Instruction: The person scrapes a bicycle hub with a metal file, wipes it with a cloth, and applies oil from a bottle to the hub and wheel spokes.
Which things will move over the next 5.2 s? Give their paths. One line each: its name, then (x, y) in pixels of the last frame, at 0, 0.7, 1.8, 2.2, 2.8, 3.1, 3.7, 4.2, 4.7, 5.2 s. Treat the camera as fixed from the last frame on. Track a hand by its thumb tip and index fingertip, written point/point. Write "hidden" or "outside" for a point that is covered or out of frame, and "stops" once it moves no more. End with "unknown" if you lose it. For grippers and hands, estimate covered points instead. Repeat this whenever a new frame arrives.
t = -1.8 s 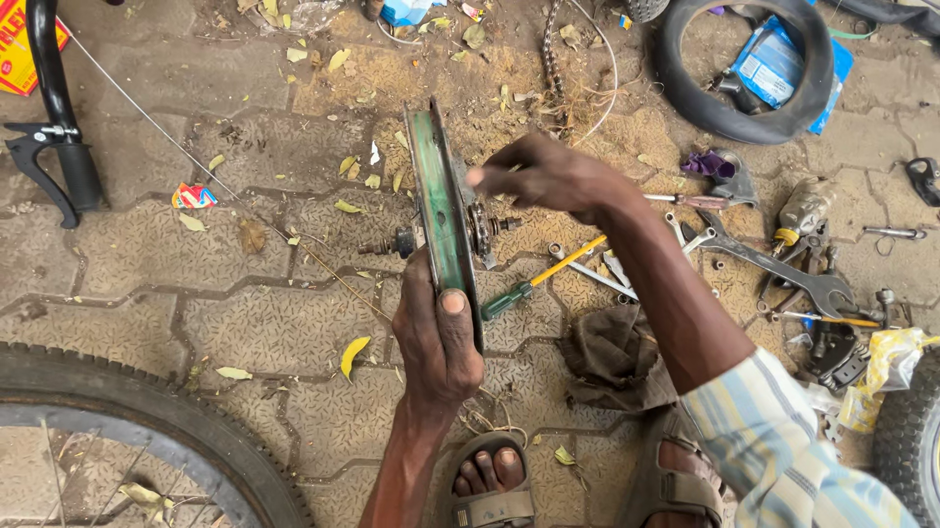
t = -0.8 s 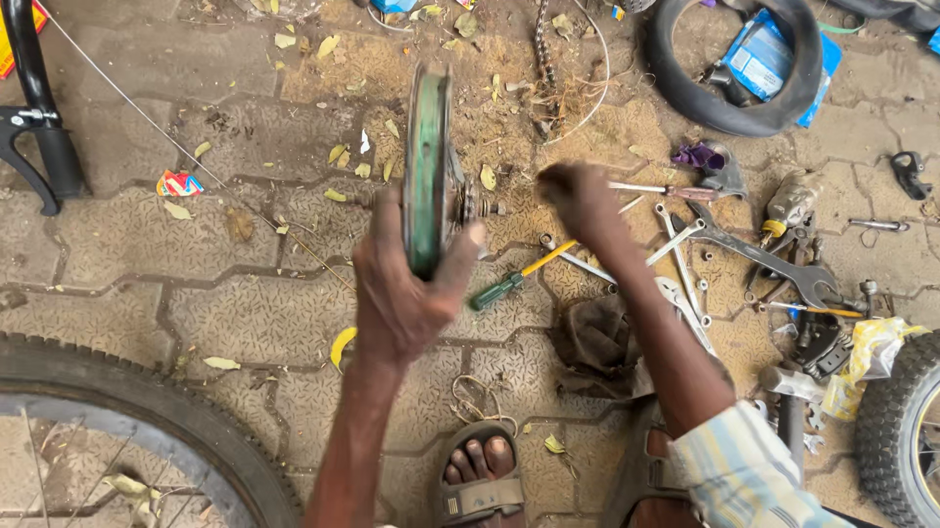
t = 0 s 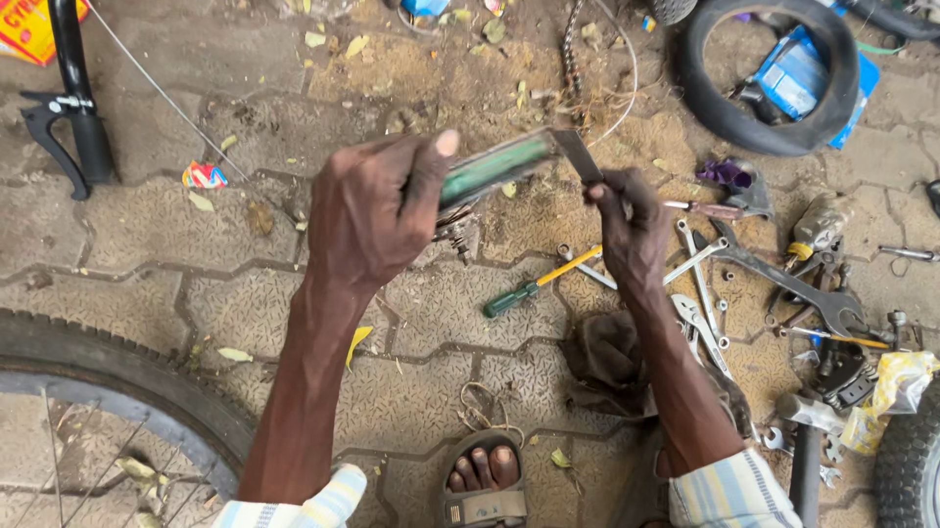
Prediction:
small spoked bicycle wheel with green rim and hub: (448, 186) (450, 181) (444, 189) (440, 187) (436, 184) (437, 184) (443, 204) (441, 206) (440, 197) (448, 202)
flat metal file: (583, 164) hidden (528, 178) (541, 192) (562, 215) (571, 225) stops
left hand: (441, 150)/(431, 178) (458, 134)/(444, 171) (447, 149)/(442, 168) (441, 147)/(438, 166) (422, 146)/(414, 186) (421, 146)/(419, 180) (425, 168)/(419, 201) (421, 171)/(417, 198) (428, 161)/(420, 194) (451, 171)/(443, 190)
right hand: (596, 184)/(591, 187) (571, 202)/(527, 191) (574, 179)/(544, 191) (559, 198)/(522, 192) (550, 215)/(538, 205) (480, 219)/(467, 225) (478, 231)/(470, 223) (482, 222)/(480, 223) (510, 204)/(501, 206) (489, 225)/(488, 215)

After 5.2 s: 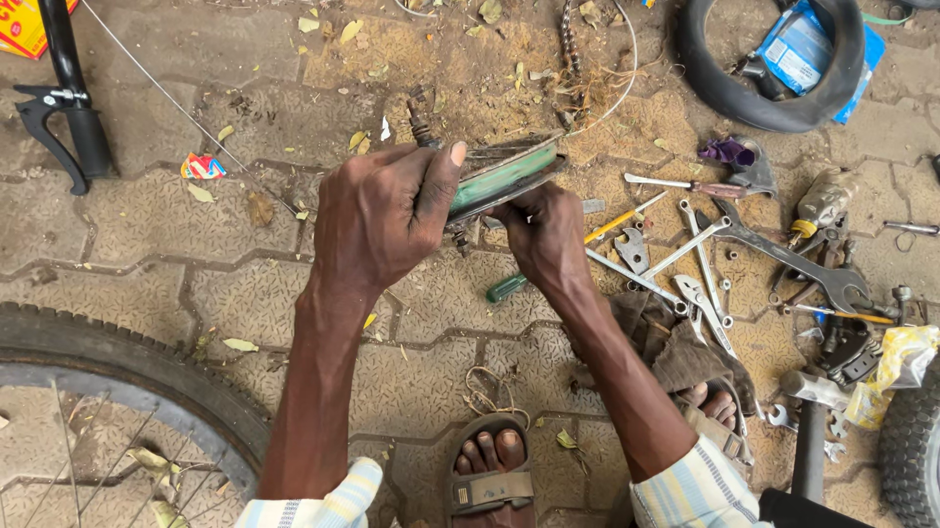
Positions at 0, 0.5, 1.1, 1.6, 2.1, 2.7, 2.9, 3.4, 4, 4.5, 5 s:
small spoked bicycle wheel with green rim and hub: (448, 188) (444, 176) (440, 180) (436, 182) (432, 186) (449, 195) (449, 197) (412, 160) (396, 138) (379, 128) (394, 121)
left hand: (450, 154)/(442, 175) (446, 139)/(442, 177) (428, 144)/(422, 182) (411, 145)/(411, 188) (417, 149)/(412, 191) (446, 162)/(437, 192) (446, 170)/(434, 209) (368, 124)/(379, 178) (308, 78)/(310, 159) (277, 69)/(301, 154) (349, 65)/(373, 67)
right hand: (489, 210)/(488, 200) (419, 348)/(410, 353) (483, 203)/(481, 201) (514, 191)/(507, 192) (491, 197)/(491, 203) (483, 212)/(485, 201) (493, 214)/(486, 212) (454, 212)/(444, 211) (444, 187)/(441, 188) (440, 183)/(431, 167) (433, 204)/(429, 200)

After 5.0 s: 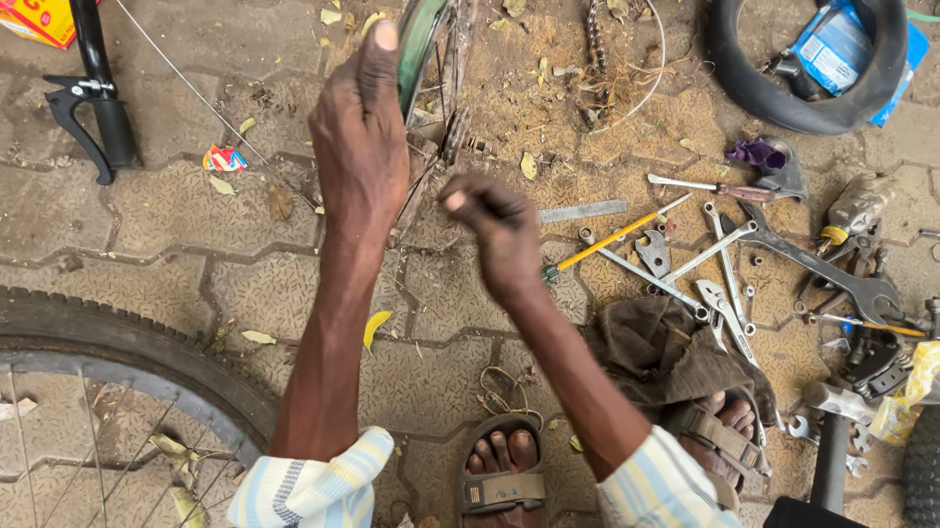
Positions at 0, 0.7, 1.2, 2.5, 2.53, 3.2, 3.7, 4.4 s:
small spoked bicycle wheel with green rim and hub: (416, 117) (449, 151) (398, 112) (364, 115) (362, 114) (390, 103) (394, 104) (398, 113)
dirty brown cloth: (673, 352) (673, 352) (673, 352) (800, 121) (813, 93) (498, 153) (498, 165) (470, 185)
left hand: (372, 60)/(395, 61) (427, 116)/(447, 133) (339, 42)/(344, 50) (317, 1)/(307, 22) outside/(313, 17) outside outside/(359, 4) outside
right hand: (451, 201)/(447, 197) (516, 162)/(508, 155) (480, 333)/(481, 338) outside outside (448, 192)/(421, 145) (486, 149)/(484, 148) (448, 178)/(424, 155)

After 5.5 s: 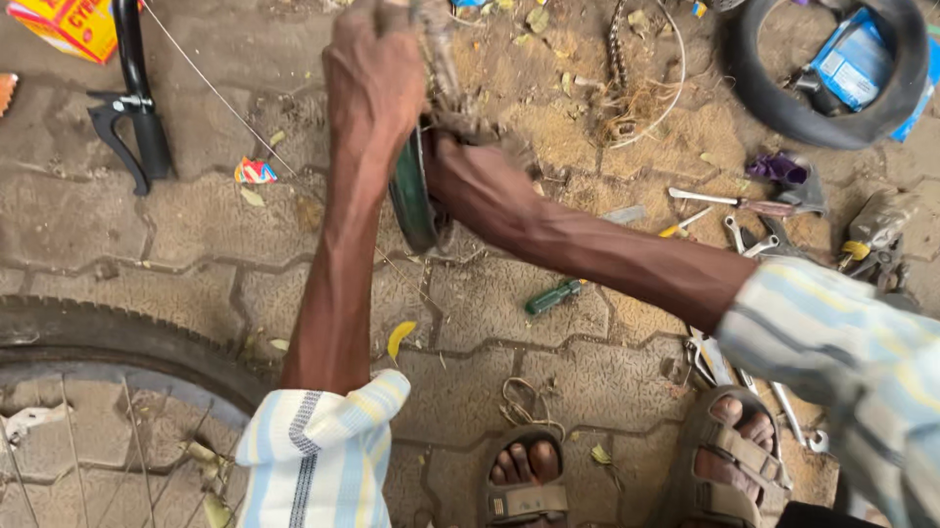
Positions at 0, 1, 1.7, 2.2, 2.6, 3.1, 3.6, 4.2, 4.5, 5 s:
small spoked bicycle wheel with green rim and hub: (419, 129) (412, 128) (407, 126) (419, 151) (444, 171) (431, 164) (453, 173) (433, 145) (438, 110) (416, 150)
dirty brown cloth: (477, 161) (476, 174) (459, 165) (488, 174) (484, 220) (446, 187) (483, 215) (531, 184) (559, 187) (674, 214)
left hand: (388, 2)/(412, 34) (375, 26)/(393, 40) (373, 13)/(395, 48) (393, 74)/(408, 96) (440, 118)/(451, 133) (417, 98)/(427, 109) (457, 120)/(462, 123) (438, 49)/(438, 90) (439, 118)/(378, 59) (422, 113)/(350, 66)
right hand: (455, 158)/(439, 136) (453, 179)/(441, 154) (445, 185)/(437, 194) (495, 187)/(488, 139) (456, 223)/(449, 202) (455, 188)/(436, 173) (457, 202)/(456, 191) (542, 175)/(523, 152) (649, 196)/(613, 183) (725, 224)/(735, 233)

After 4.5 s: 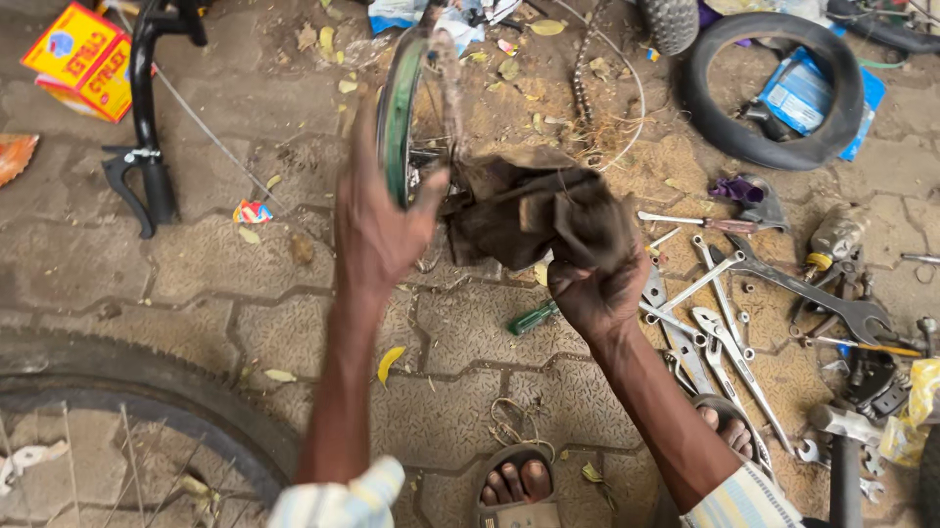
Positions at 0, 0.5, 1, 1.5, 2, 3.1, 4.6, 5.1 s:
small spoked bicycle wheel with green rim and hub: (417, 150) (400, 187) (404, 182) (398, 177) (407, 180) (424, 184) (420, 177) (444, 157)
dirty brown cloth: (536, 216) (645, 235) (467, 267) (477, 213) (465, 240) (465, 219) (447, 252) (562, 240)
left hand: (418, 156)/(363, 108) (404, 153)/(339, 116) (396, 123)/(386, 130) (399, 123)/(401, 113) (406, 121)/(407, 117) (426, 124)/(417, 120) (445, 115)/(436, 95) (422, 202)/(387, 157)
right hand: (619, 219)/(585, 209) (693, 243)/(702, 250) (464, 261)/(424, 211) (420, 212)/(407, 196) (447, 222)/(414, 222) (443, 229)/(435, 213) (428, 243)/(417, 240) (619, 233)/(593, 226)

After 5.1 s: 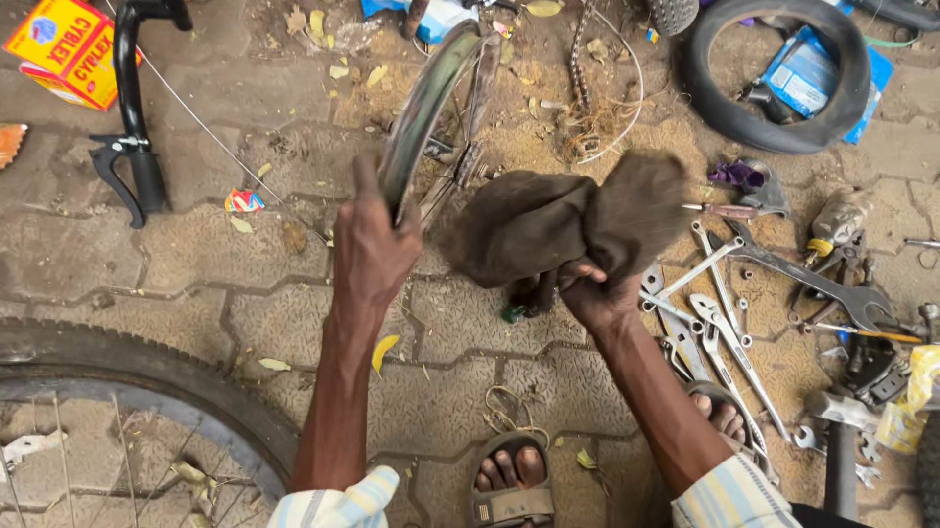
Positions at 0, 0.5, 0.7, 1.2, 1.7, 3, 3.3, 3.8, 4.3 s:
small spoked bicycle wheel with green rim and hub: (436, 144) (410, 155) (424, 154) (401, 147) (396, 155) (414, 156) (387, 155) (388, 162) (386, 170)
dirty brown cloth: (558, 227) (439, 251) (496, 221) (469, 205) (467, 209) (450, 231) (418, 230) (407, 239) (603, 190)
left hand: (414, 189)/(378, 143) (414, 81)/(387, 81) (434, 87)/(404, 92) (390, 74)/(372, 86) (381, 103)/(365, 106) (407, 93)/(387, 91) (369, 90)/(363, 114) (347, 115)/(350, 124) (364, 117)/(352, 119)
right hand: (616, 220)/(590, 213) (445, 258)/(427, 212) (427, 202)/(430, 202) (413, 222)/(404, 190) (403, 204)/(406, 202) (444, 227)/(427, 200) (405, 201)/(404, 187) (414, 241)/(388, 220) (684, 139)/(665, 140)

